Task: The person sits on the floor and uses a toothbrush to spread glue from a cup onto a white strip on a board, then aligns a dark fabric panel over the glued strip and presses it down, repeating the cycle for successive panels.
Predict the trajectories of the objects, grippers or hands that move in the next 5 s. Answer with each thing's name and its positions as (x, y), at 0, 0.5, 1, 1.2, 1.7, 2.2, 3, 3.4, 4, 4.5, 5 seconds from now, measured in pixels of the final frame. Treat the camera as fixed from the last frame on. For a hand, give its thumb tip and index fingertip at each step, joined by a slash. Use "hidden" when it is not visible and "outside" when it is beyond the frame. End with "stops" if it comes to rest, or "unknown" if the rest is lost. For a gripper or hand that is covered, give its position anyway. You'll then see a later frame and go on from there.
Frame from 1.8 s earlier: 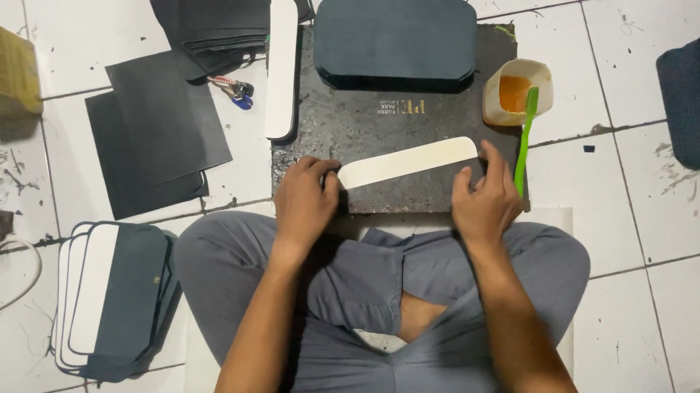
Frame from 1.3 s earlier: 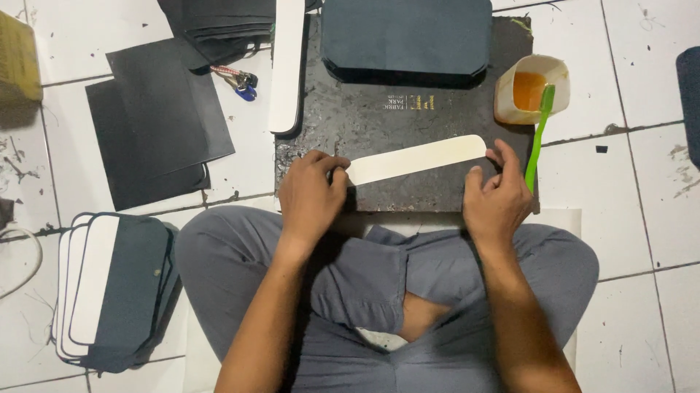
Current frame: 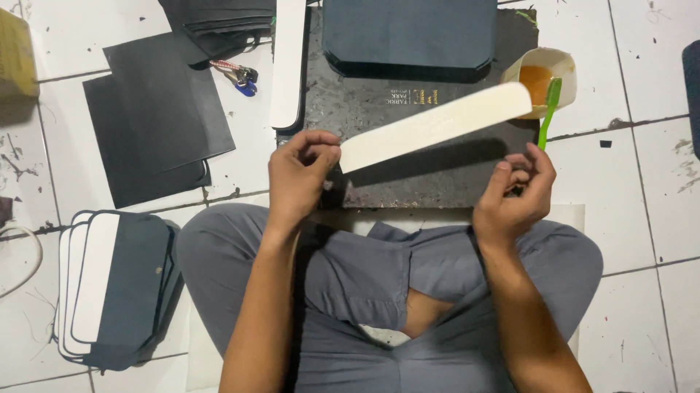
white strip with rounded corners: (433, 127) (339, 48) (324, 44) (302, 43) (314, 44) (349, 54) (437, 77) (457, 85) (434, 127) (421, 140) (416, 147)
dark blue-grey fabric panel: (409, 25) (409, 25) (410, 24) (411, 54) (409, 157) (401, 160) (407, 161) stops
left hand: (339, 157)/(338, 143) (281, 118)/(274, 112) (273, 118)/(261, 109) (261, 118)/(247, 112) (264, 119)/(252, 114) (284, 129)/(271, 122) (386, 168)/(375, 154) (387, 171)/(377, 161) (326, 141)/(323, 130) (329, 151)/(327, 135) (327, 151)/(329, 140)
right hand: (506, 161)/(531, 145) (412, 77)/(409, 47) (424, 57)/(415, 56) (427, 114)/(429, 106) (409, 194)/(407, 189) (401, 195)/(398, 193) (401, 175)/(403, 176) (406, 178)/(406, 177) (519, 179)/(521, 177) (506, 160)/(510, 159) (495, 160)/(502, 157)

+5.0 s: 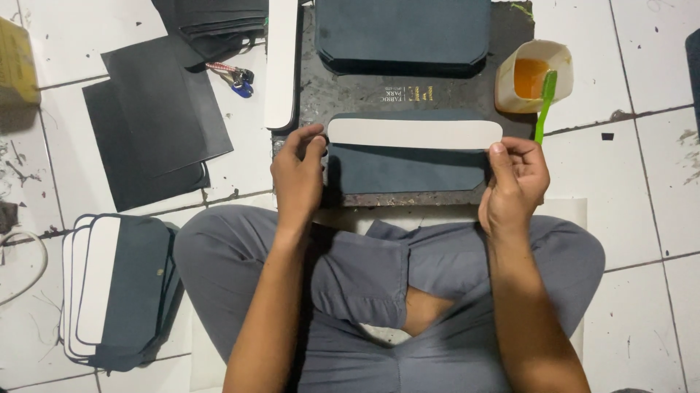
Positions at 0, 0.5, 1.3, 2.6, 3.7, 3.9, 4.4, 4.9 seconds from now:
white strip with rounded corners: (415, 133) (418, 132) (407, 131) (406, 121) stops
left hand: (320, 141)/(322, 130) (321, 144)/(322, 130) (323, 139)/(325, 137) (329, 124)/(327, 124) (330, 133)/(323, 132) stops
right hand: (496, 145)/(504, 141) (501, 146)/(510, 143) (490, 133)/(492, 133) (486, 127)/(485, 133) (486, 133)/(488, 141) stops

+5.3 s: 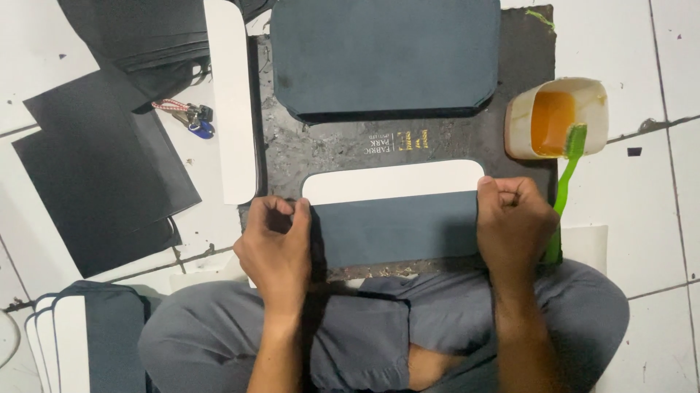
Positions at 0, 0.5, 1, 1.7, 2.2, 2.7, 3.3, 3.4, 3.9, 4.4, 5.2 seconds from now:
left hand: (302, 204)/(291, 216) (300, 205)/(290, 218) (299, 205)/(291, 218) (301, 205)/(293, 218) (303, 205)/(295, 218) (302, 207)/(295, 219) (282, 223)/(280, 218) (291, 235)/(292, 218) (356, 245)/(328, 199) (308, 246)/(288, 214) (299, 226)/(272, 195)
right hand: (491, 182)/(494, 191) (487, 185)/(491, 193) (488, 185)/(491, 194) (487, 185)/(492, 193) (489, 185)/(491, 195) (486, 182)/(494, 199) (497, 181)/(501, 198) (479, 192)/(484, 203) (373, 254)/(388, 190) (458, 223)/(477, 187) (497, 211)/(541, 181)

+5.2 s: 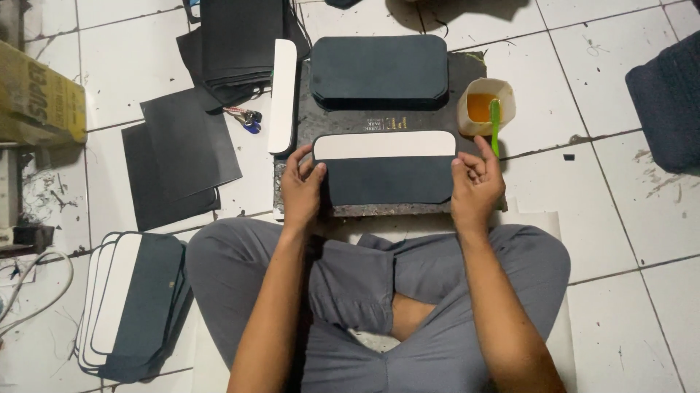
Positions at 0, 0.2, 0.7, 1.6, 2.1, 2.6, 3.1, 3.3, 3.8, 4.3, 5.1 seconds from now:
white strip with rounded corners: (384, 145) (383, 144) (389, 145) (397, 147) (398, 151) (398, 151) (398, 150) (400, 149) (401, 150) (387, 130) (121, 285)
dark blue-grey fabric panel: (385, 168) (383, 168) (389, 169) (398, 169) (399, 173) (400, 175) (400, 171) (402, 169) (403, 171) (393, 156) (144, 289)
left hand: (324, 167)/(310, 146) (322, 167)/(313, 150) (318, 162)/(317, 153) (327, 158)/(328, 151) (350, 163)/(335, 150) (337, 157)/(332, 148) (341, 161)/(335, 150) (344, 160)/(334, 147) (339, 160)/(336, 147) (305, 160)/(301, 142) (123, 307)/(120, 295)
right hand: (457, 163)/(481, 137) (456, 160)/(481, 136) (457, 158)/(485, 135) (463, 158)/(490, 136) (458, 160)/(490, 137) (468, 159)/(492, 133) (461, 162)/(485, 133) (462, 164)/(486, 135) (474, 157)/(478, 127) (486, 161)/(477, 132) (473, 152)/(466, 133)

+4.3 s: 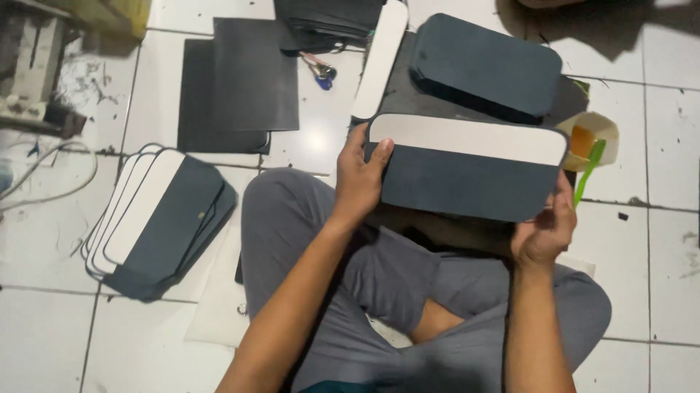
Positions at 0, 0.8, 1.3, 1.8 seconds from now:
white strip with rounded corners: (468, 139) (144, 214) stops
dark blue-grey fabric panel: (465, 166) (166, 225) stops
left hand: (388, 145)/(386, 125) (155, 240)/(153, 226) (462, 143)/(469, 130) (446, 158)/(453, 152)
right hand: (562, 199)/(556, 167) (542, 186)/(537, 164) (497, 200)/(502, 185) (481, 144)/(486, 133)

